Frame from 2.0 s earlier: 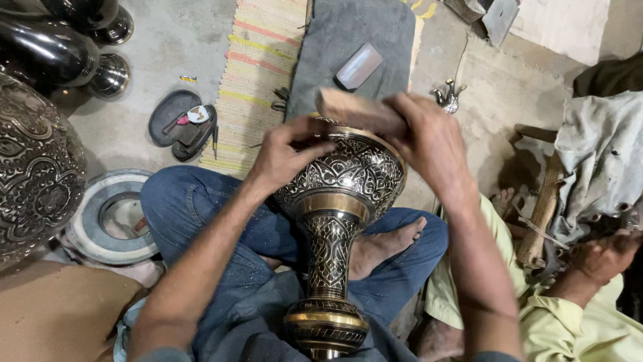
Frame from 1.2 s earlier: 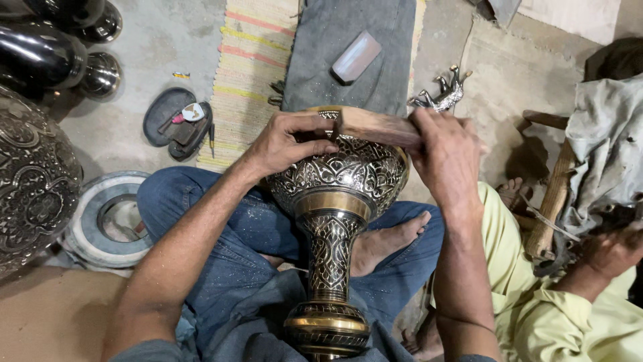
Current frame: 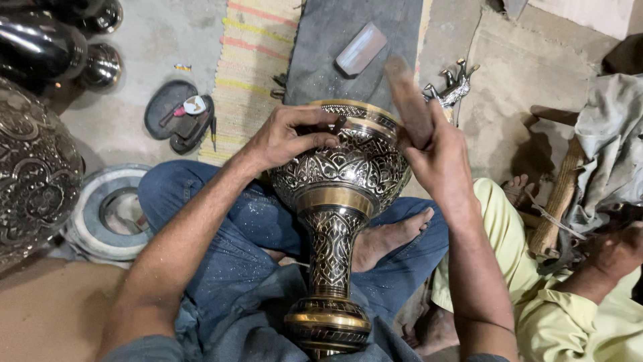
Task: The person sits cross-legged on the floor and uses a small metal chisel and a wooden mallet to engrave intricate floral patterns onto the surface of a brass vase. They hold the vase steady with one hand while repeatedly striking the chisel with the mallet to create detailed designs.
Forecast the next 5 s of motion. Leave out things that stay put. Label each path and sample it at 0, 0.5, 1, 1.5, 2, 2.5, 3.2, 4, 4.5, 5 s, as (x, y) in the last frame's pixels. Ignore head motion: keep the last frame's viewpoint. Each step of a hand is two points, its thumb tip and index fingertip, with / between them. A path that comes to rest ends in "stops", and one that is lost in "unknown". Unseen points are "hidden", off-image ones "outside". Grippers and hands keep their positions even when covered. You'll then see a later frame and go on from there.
wooden mallet stick: (414, 113) (403, 134) (411, 123) (431, 116) (402, 124) (398, 131) (402, 119) (409, 132) (404, 84) (409, 81)
small metal chisel: (337, 125) (325, 130) (341, 124) (346, 128) (325, 130) (319, 130) (325, 124) (335, 127) (347, 121) (346, 115)
left hand: (331, 145)/(340, 126) (332, 144)/(341, 126) (337, 143)/(342, 122) (336, 147)/(343, 125) (329, 148)/(334, 127) (325, 147)/(328, 123) (324, 142)/(329, 121) (346, 141)/(346, 120) (351, 137)/(346, 117) (348, 134)/(340, 114)
right hand: (400, 143)/(421, 107) (410, 149)/(417, 123) (411, 146)/(423, 117) (412, 141)/(426, 120) (408, 137)/(414, 111) (406, 147)/(410, 120) (398, 143)/(412, 110) (405, 154)/(419, 129) (409, 95)/(414, 76) (404, 108)/(409, 87)

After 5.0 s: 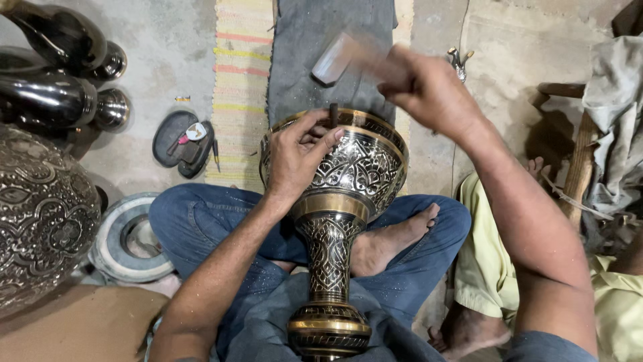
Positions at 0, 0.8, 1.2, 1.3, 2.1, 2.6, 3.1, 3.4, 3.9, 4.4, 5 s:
wooden mallet stick: (390, 71) (378, 90) (383, 101) (389, 79) (409, 58) (403, 77) (391, 106) (398, 80) (389, 105) (394, 100) (390, 80)
small metal chisel: (334, 116) (337, 118) (335, 125) (338, 120) (334, 114) (336, 111) (336, 116) (338, 110) (337, 114) (338, 118) (315, 105)
left hand: (338, 133)/(329, 116) (340, 134)/(333, 116) (342, 138)/(332, 129) (341, 140)/(336, 122) (335, 133)/(334, 117) (337, 131)/(333, 114) (337, 131)/(336, 114) (338, 130)/(335, 113) (337, 130)/(334, 116) (337, 137)/(335, 123) (324, 119)/(320, 105)
right hand: (391, 99)/(392, 77) (388, 105)/(389, 82) (390, 106)/(393, 93) (386, 102)/(390, 79) (381, 87)/(395, 76) (388, 111)/(392, 83) (397, 117)/(398, 95) (386, 111)/(394, 84) (394, 121)/(395, 92) (402, 113)/(403, 90) (393, 104)/(397, 84)

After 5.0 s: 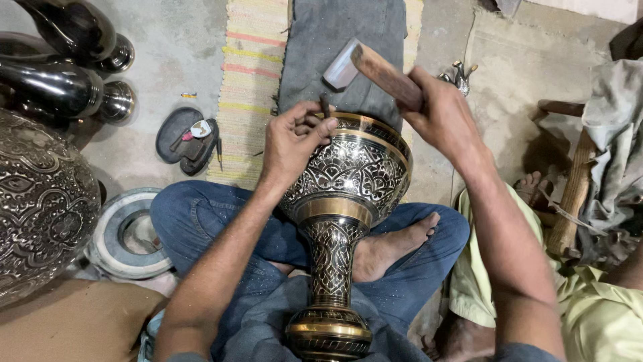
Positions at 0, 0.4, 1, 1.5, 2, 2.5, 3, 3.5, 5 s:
wooden mallet stick: (400, 86) (401, 66) (391, 59) (391, 71) (385, 88) (391, 62) (391, 60) (374, 67) (355, 49)
small metal chisel: (325, 108) (331, 112) (331, 110) (334, 109) (335, 111) (328, 109) (335, 110) (309, 119) (313, 113)
left hand: (334, 122)/(330, 108) (336, 129)/(332, 112) (337, 127)/(332, 107) (339, 126)/(333, 105) (339, 129)/(331, 111) (336, 127)/(332, 110) (338, 130)/(333, 114) (321, 130)/(313, 116) (320, 128)/(312, 113)
right hand: (402, 110)/(407, 91) (405, 72)/(402, 62) (386, 88)/(383, 55) (391, 100)/(392, 81) (399, 99)/(392, 79) (394, 89)/(399, 66) (392, 97)/(393, 69) (373, 72)/(364, 59) (363, 87)/(363, 60)

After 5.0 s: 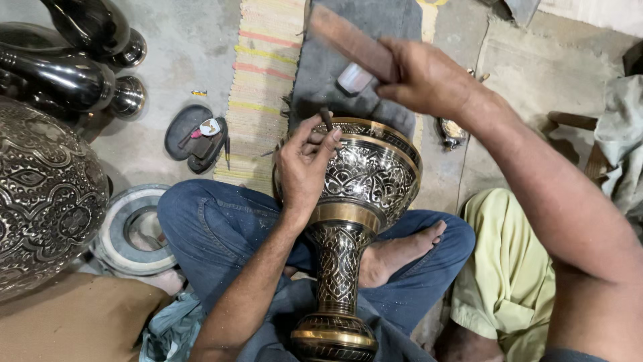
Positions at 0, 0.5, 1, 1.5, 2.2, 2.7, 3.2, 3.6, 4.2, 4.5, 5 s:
wooden mallet stick: (374, 58) (394, 88) (391, 84) (404, 97) (422, 82) (413, 111) (420, 83) (411, 92) (404, 118) (405, 145) (423, 164)
small metal chisel: (328, 121) (328, 125) (332, 125) (357, 125) (359, 122) (359, 129) (361, 122) (359, 118) (334, 149) (275, 155) (326, 144)
left hand: (335, 136)/(327, 121) (338, 135)/(328, 123) (340, 139)/(331, 128) (361, 140)/(356, 121) (360, 141)/(354, 120) (364, 141)/(360, 125) (360, 140)/(358, 119) (362, 138)/(357, 119) (346, 157)/(340, 145) (288, 158)/(279, 149) (339, 154)/(330, 141)
right hand: (380, 96)/(381, 70) (396, 90)/(389, 75) (399, 91)/(391, 74) (411, 108)/(406, 89) (418, 121)/(425, 90) (423, 123)/(422, 99) (406, 117)/(412, 86) (418, 112)/(422, 90) (404, 132)/(404, 106) (385, 162)/(405, 131) (403, 166)/(409, 167)

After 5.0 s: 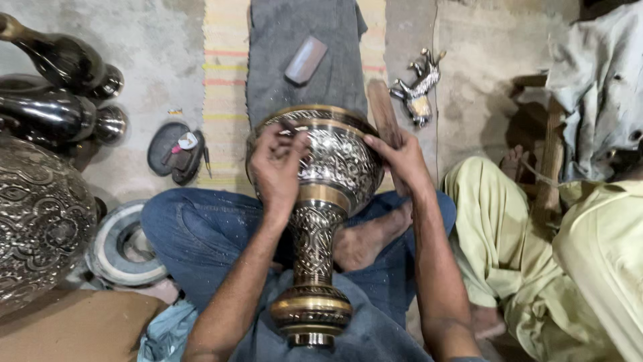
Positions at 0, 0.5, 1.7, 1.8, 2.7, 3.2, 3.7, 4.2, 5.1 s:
wooden mallet stick: (389, 136) (388, 119) (373, 83) (392, 98) (390, 99) (376, 86) (390, 90) (398, 117) (382, 71)
small metal chisel: (289, 129) (315, 135) (318, 132) (316, 138) (317, 139) (322, 129) (274, 139) (268, 129) (321, 129)
left hand: (302, 134)/(293, 126) (327, 143)/(317, 126) (325, 143)/(317, 129) (325, 145)/(317, 131) (324, 143)/(319, 133) (326, 143)/(320, 128) (284, 138)/(276, 127) (279, 132)/(271, 120) (332, 139)/(322, 129)
right hand: (370, 140)/(378, 142) (376, 135)/(395, 120) (380, 100)/(385, 79) (390, 94)/(390, 84) (383, 104)/(387, 86) (379, 115)/(388, 89) (394, 98)/(403, 76) (399, 136)/(404, 113) (387, 84)/(390, 61)

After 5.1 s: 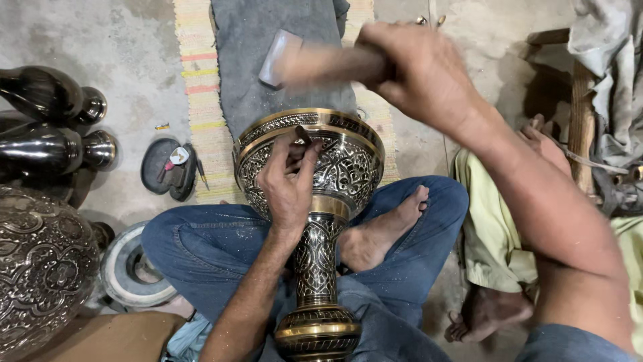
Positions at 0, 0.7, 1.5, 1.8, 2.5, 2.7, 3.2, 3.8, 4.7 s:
wooden mallet stick: (362, 64) (369, 89) (386, 96) (366, 85) (359, 79) (359, 75) (389, 90) (387, 99) (373, 90)
small metal chisel: (303, 136) (305, 134) (305, 142) (309, 130) (307, 133) (306, 133) (316, 136) (313, 142) (318, 129)
right hand: (370, 79)/(369, 52) (376, 98)/(374, 76) (383, 90)/(380, 78) (374, 113)/(379, 89) (374, 100)/(375, 71) (371, 101)/(379, 73) (386, 90)/(387, 72) (390, 107)/(389, 86) (382, 114)/(388, 91)

